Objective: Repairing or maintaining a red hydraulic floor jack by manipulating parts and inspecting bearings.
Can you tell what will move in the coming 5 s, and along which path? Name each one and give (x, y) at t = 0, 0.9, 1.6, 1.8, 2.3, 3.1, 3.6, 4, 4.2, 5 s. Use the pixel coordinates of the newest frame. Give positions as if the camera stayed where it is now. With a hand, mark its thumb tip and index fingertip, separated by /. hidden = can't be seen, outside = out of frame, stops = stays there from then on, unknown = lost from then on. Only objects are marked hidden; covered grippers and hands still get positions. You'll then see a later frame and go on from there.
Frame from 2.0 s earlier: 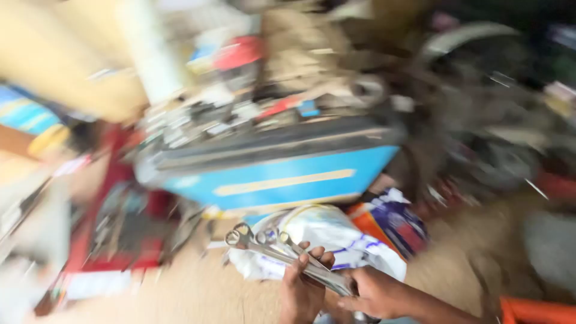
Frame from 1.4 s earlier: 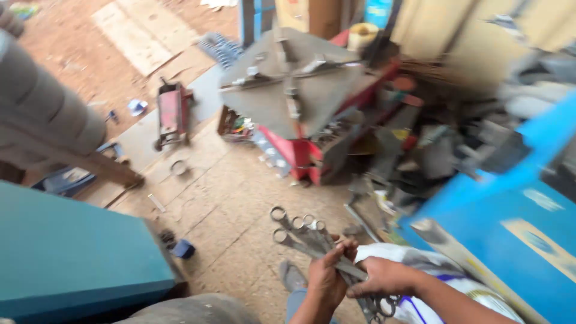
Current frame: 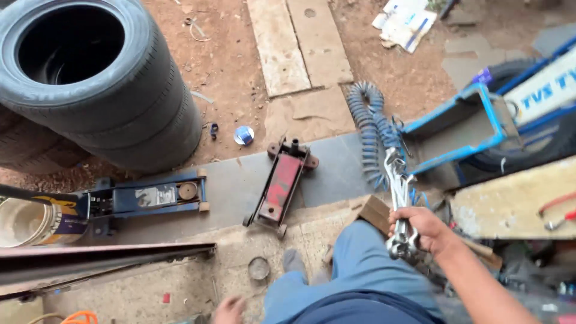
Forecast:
bunch of silver ring spanners: (400, 205) (343, 125) (331, 139) (334, 146) (330, 146) stops
red hydraulic floor jack: (281, 186) (281, 186) (281, 186) (281, 186) (281, 186) (285, 184) (288, 183) (282, 178) (279, 177) (272, 168)
right hand: (395, 214)/(392, 215) (346, 139)/(348, 141) (331, 150)/(338, 147) (323, 143)/(327, 140) (316, 160)/(316, 157) (314, 158)/(313, 160) (318, 156)/(322, 158) (306, 147)/(309, 150) (296, 141)/(300, 144) (282, 125)/(288, 126)

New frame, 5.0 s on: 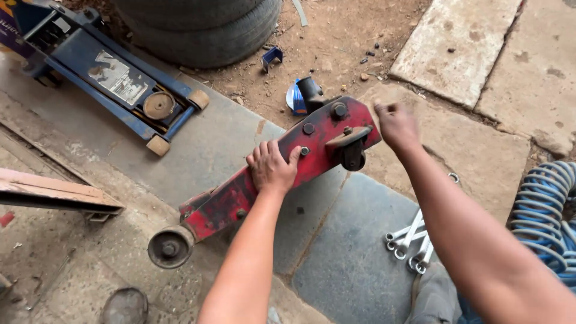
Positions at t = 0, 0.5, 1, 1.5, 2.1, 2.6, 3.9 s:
red hydraulic floor jack: (275, 173) (282, 184) (288, 213) (277, 189) (275, 182) (283, 205) (273, 214)
left hand: (301, 153)/(277, 148) (312, 201)/(280, 149) (302, 238)/(288, 182) (308, 159)/(286, 152) (301, 141)/(281, 146) (312, 162)/(293, 166) (297, 162)/(285, 163)
right hand: (369, 111)/(378, 124) (372, 118)/(369, 130) (393, 177)/(389, 195) (376, 141)/(377, 158) (361, 129)/(364, 141) (373, 163)/(379, 178) (409, 247)/(414, 247)

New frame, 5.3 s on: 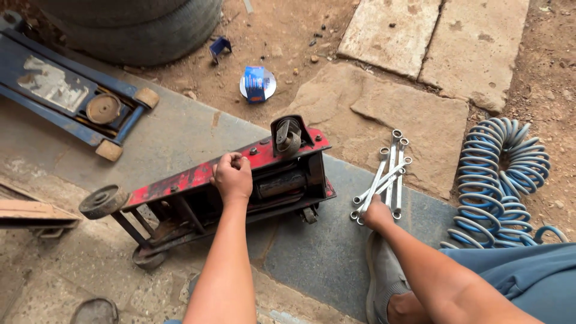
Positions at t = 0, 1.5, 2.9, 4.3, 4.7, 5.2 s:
right hand: (363, 214)/(375, 197) (364, 201)/(368, 206) (365, 191)/(371, 193) (358, 205)/(373, 199) (360, 205)/(369, 199) (404, 194)/(406, 192)

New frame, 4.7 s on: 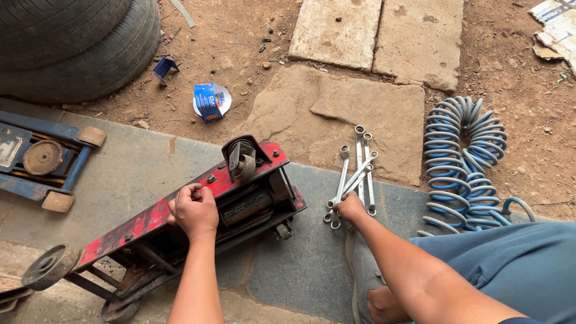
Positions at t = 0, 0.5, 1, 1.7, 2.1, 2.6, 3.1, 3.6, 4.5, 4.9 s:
red hydraulic floor jack: (183, 230) (184, 230) (186, 228) (191, 227) (191, 227) (191, 227) (191, 227) (191, 222) (190, 223) (187, 227)
long silver ring spanner: (370, 175) (369, 171) (372, 173) (362, 111) (296, 84) (268, 82) (285, 100) (281, 109) (287, 112) (296, 141)
left hand: (207, 190)/(203, 188) (207, 189)/(203, 188) (208, 188)/(204, 187) (206, 172)/(201, 176) (226, 127)/(226, 132) (245, 126)/(245, 123) (218, 100)/(212, 99) (241, 139)/(242, 145) (247, 130)/(238, 154) (249, 134)/(244, 149)
right hand: (334, 207)/(342, 199) (375, 188)/(377, 186) (368, 186)/(367, 189) (346, 119)/(345, 118) (286, 101)/(286, 90) (256, 94)/(261, 90) (290, 100)/(293, 104) (291, 117)/(292, 117) (275, 49)/(290, 62) (296, 134)/(306, 148)

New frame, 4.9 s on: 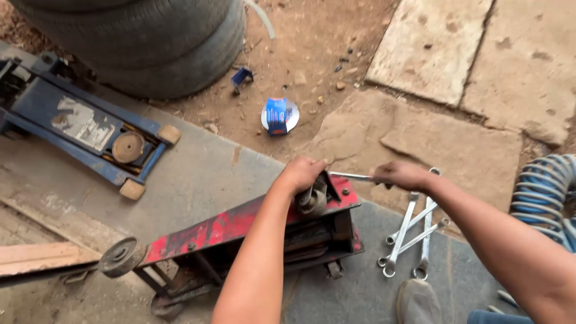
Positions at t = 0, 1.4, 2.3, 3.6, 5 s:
long silver ring spanner: (373, 178) (363, 158) (358, 163) (347, 131) (376, 210)
left hand: (326, 163)/(316, 176) (311, 155)/(305, 172) (313, 154)/(310, 169) (308, 155)/(312, 163) (318, 159)/(320, 167)
right hand: (372, 169)/(378, 184) (363, 161)/(361, 161) (365, 164)/(357, 160) (350, 130)/(361, 137) (318, 184)/(328, 172)

